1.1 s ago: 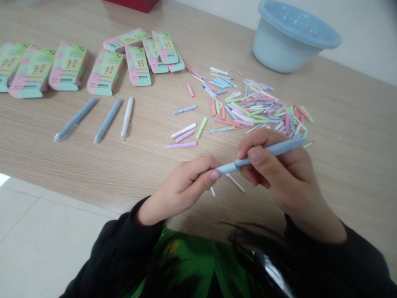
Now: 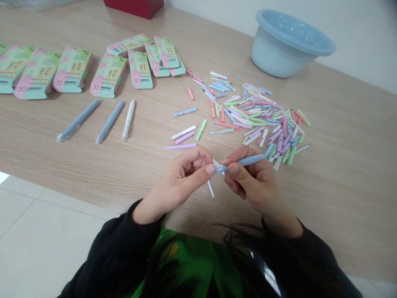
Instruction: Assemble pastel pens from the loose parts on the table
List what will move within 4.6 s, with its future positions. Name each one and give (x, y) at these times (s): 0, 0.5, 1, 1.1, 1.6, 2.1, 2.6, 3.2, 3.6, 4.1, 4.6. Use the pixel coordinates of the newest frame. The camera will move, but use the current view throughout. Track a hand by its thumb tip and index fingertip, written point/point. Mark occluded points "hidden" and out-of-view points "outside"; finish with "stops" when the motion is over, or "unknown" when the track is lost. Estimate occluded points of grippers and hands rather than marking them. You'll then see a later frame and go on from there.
blue pen front section with refill: (248, 161) (249, 163) (246, 159) (249, 160) (247, 161) (244, 162) (240, 167) (242, 165) (237, 167) (228, 165) (236, 165)
left hand: (217, 161)/(212, 176) (227, 163)/(222, 178) (224, 163)/(216, 185) (229, 168)/(220, 177) (233, 168)/(224, 177) (226, 163)/(225, 172) (233, 168)/(218, 194) (227, 171)/(219, 191) (221, 173)/(218, 192) (221, 168)/(214, 189) (223, 176)/(228, 186)
right hand: (228, 164)/(228, 168) (233, 164)/(228, 168) (231, 161)/(236, 164) (231, 162)/(236, 164) (229, 166)/(231, 164) (226, 171)/(229, 166) (218, 176)/(223, 172) (217, 170)/(233, 173) (216, 175)/(226, 171) (213, 180)/(219, 166) (212, 168)/(232, 177)

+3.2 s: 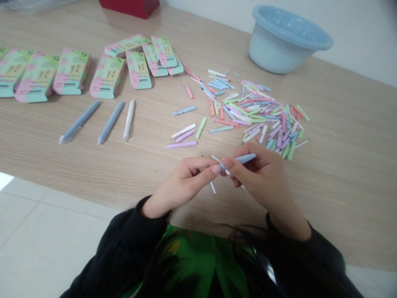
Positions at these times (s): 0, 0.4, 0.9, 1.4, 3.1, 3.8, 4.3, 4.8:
blue pen front section with refill: (242, 160) (238, 162) (229, 160) (237, 161) (69, 104) (78, 109) (83, 106) (83, 106)
blue pen rear barrel: (222, 166) (218, 169) hidden hidden hidden (65, 121) (65, 129) (65, 129)
purple pen barrel: (184, 145) (184, 145) (184, 145) (184, 145) (184, 145) (184, 145) (183, 147) (169, 129)
left hand: (227, 166)/(220, 186) (221, 168)/(219, 187) (221, 164)/(215, 184) (224, 171)/(228, 181) (76, 108)/(70, 110) (58, 102)/(66, 109) (176, 152)/(175, 149) (163, 136)/(167, 143)
right hand: (217, 166)/(233, 168) (217, 170)/(226, 166) (214, 175)/(219, 162) (213, 164)/(232, 172) (206, 180)/(204, 190) (201, 150)/(199, 158) (229, 163)/(228, 168) (223, 164)/(225, 169)

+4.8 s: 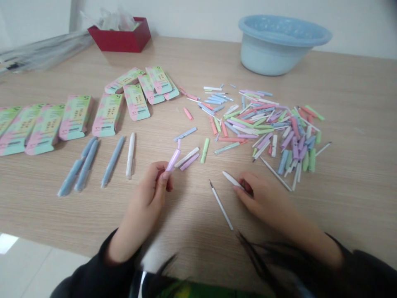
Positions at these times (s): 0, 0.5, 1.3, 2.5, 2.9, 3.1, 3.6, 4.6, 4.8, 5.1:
purple pen barrel: (172, 163) (166, 165) (105, 168) (228, 181) (220, 151) (222, 162) (215, 164) stops
small purple pen plunger: hidden hidden hidden (237, 183) hidden hidden hidden (256, 170) (244, 172) (243, 173)
left hand: (167, 171)/(172, 176) (168, 171)/(173, 176) (137, 165)/(140, 183) (229, 182)/(229, 189) (222, 161)/(216, 167) (232, 173)/(223, 172) (236, 172)/(232, 189) (232, 174)/(236, 189) (232, 174)/(235, 190) (231, 172)/(232, 188)
right hand: (236, 187)/(240, 192) (233, 167)/(231, 163) (205, 130)/(200, 132) (234, 184)/(223, 181) (245, 168)/(239, 165) (246, 163)/(248, 171) (237, 168)/(234, 174) (256, 167)/(258, 166) (246, 172)/(251, 173) (245, 174)/(249, 175)

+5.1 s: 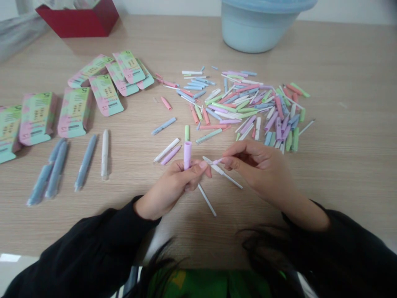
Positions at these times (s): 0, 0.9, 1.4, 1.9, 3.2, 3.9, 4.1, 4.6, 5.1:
purple pen barrel: (187, 156) (187, 156) (189, 158) (192, 160) (190, 159) (193, 162) (192, 161) (192, 163) (195, 162)
small purple pen plunger: (218, 161) (224, 160) (221, 169) (218, 171) (219, 171) (222, 174) (219, 173) (220, 176) (219, 168)
left hand: (208, 162)/(210, 178) (209, 164)/(209, 179) (212, 166)/(210, 183) (213, 167)/(211, 184) (213, 168)/(211, 185) (216, 171)/(206, 193) (214, 170)/(209, 189) (217, 170)/(210, 188) (219, 167)/(213, 184)
right hand: (220, 161)/(225, 163) (225, 166)/(210, 154) (222, 170)/(223, 176) (223, 173)/(224, 179) (224, 172)/(221, 178) (217, 182)/(213, 180) (220, 177)/(210, 179) (219, 180)/(209, 178) (218, 173)/(210, 174)

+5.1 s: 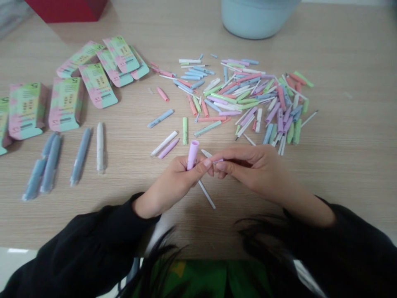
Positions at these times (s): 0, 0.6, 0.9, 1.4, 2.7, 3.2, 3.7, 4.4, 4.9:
purple pen barrel: (193, 155) (209, 168) (209, 168) (205, 164) (210, 144) (205, 160) (176, 139) (182, 151) (179, 155)
small purple pen plunger: (218, 161) (224, 157) (213, 163) hidden hidden hidden hidden (214, 143) (214, 143)
left hand: (218, 160)/(211, 178) (222, 177)/(221, 184) (219, 180)/(219, 192) (214, 180)/(218, 179) (206, 158)/(209, 165) (203, 152)/(196, 163) (175, 136)/(174, 144) (180, 155)/(178, 156) (165, 148)/(168, 157)
right hand: (216, 166)/(208, 168) (230, 152)/(225, 160) (215, 170)/(188, 168) (212, 170)/(190, 148) (233, 156)/(219, 124) (215, 165)/(206, 160) (224, 143)/(217, 144) (214, 138)/(213, 133) (230, 107)/(224, 111)

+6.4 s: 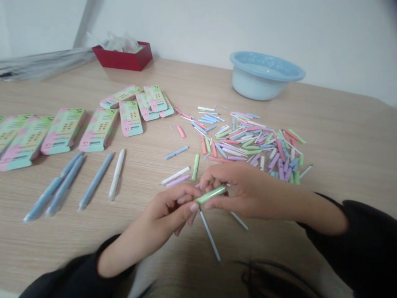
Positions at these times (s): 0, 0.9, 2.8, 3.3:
green pen barrel with clip: (210, 195) (174, 181) hidden hidden
left hand: (200, 202)/(201, 207) (169, 184)/(169, 198) unknown
right hand: (207, 201)/(206, 196) (216, 159)/(214, 163) (225, 129)/(218, 132) (221, 139)/(217, 141)

